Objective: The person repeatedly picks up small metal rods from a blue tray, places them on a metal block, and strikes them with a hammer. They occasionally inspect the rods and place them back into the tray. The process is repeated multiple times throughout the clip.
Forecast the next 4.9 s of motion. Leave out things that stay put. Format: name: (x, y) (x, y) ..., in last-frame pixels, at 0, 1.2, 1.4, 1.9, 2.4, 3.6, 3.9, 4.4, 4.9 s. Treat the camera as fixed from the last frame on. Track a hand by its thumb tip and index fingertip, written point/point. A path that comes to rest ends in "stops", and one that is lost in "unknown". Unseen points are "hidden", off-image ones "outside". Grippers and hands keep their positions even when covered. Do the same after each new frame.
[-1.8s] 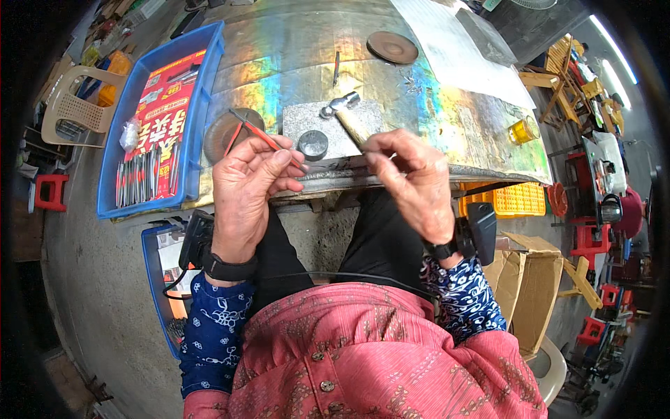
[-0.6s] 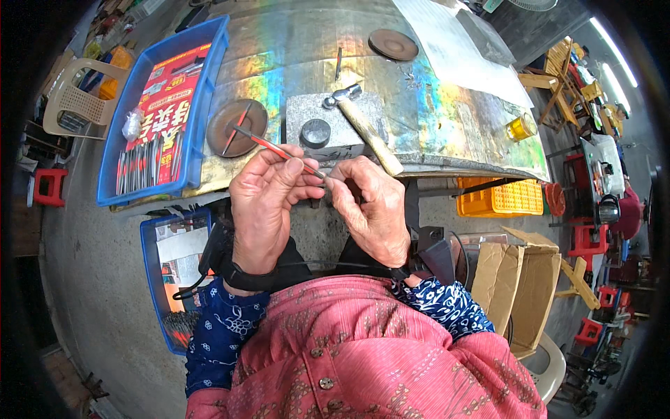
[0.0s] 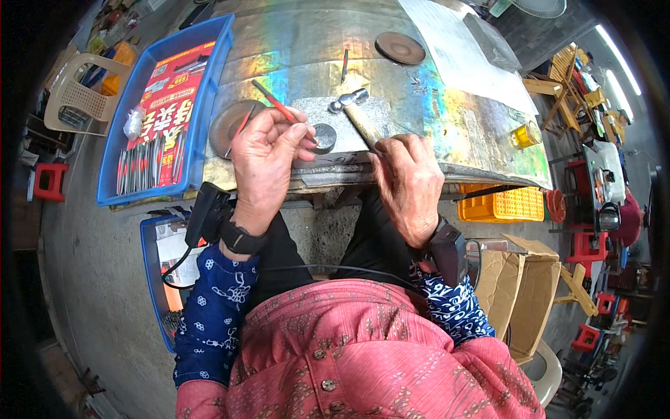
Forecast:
ball-peen hammer with wooden handle: (362, 125) (370, 115) (389, 99) (399, 99) (397, 87) (373, 124) stops
red metal rod with dark tip: (283, 110) (320, 120) (322, 120) (327, 123) (326, 124) (261, 121) (249, 121) (244, 130) (244, 130)
left hand: (303, 124)/(304, 117) (321, 130)/(320, 121) (321, 131)/(321, 122) (325, 132)/(323, 121) (324, 133)/(323, 120) (235, 141)/(231, 138) (239, 136)/(239, 137) (177, 141)/(174, 137) (170, 158)/(170, 154)
right hand: (378, 156)/(382, 144) (391, 145)/(396, 126) (411, 143)/(419, 126) (441, 165)/(453, 127) (449, 150)/(452, 118) (396, 163)/(396, 133) (389, 169)/(391, 132) stops

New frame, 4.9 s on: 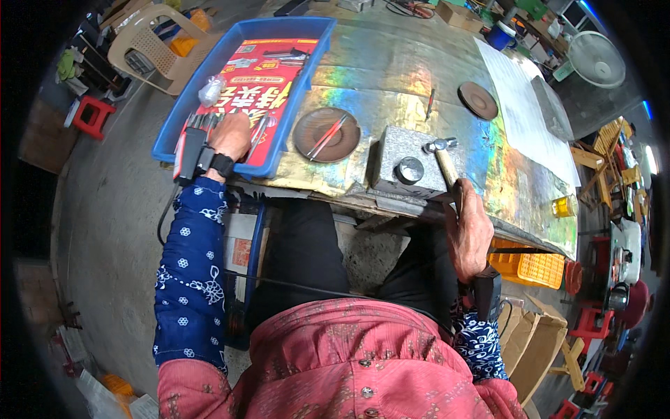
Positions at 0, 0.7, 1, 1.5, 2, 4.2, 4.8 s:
ball-peen hammer with wooden handle: (448, 169) (438, 183) (438, 183) (438, 183) (438, 183) (438, 165) (435, 166)
red metal rod with dark tip: hidden (231, 120) (250, 100) (330, 120) (369, 140) (386, 132) (397, 139)
left hand: (240, 137)/(239, 133) (231, 126)/(230, 117) (249, 114)/(253, 105) (336, 135)/(340, 128) (375, 151)/(379, 144) (397, 149)/(398, 141) (404, 155)/(407, 151)
right hand: (451, 207)/(464, 178) (481, 154)/(482, 147) (476, 144)/(476, 139) (472, 137)/(476, 137) (484, 163)/(485, 155) (448, 203)/(462, 186) (447, 204)/(461, 181)

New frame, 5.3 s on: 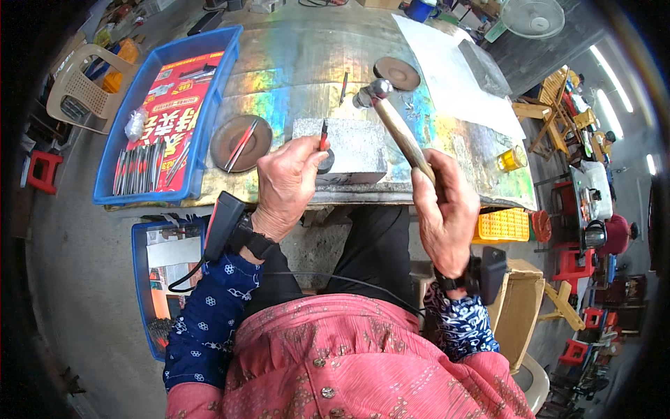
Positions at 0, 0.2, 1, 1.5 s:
ball-peen hammer with wooden handle: (398, 128) (402, 138) (483, 108) (404, 135)
right hand: (415, 174)/(423, 156) (420, 184)/(433, 161) (487, 182)/(490, 147) (423, 177)/(425, 155)

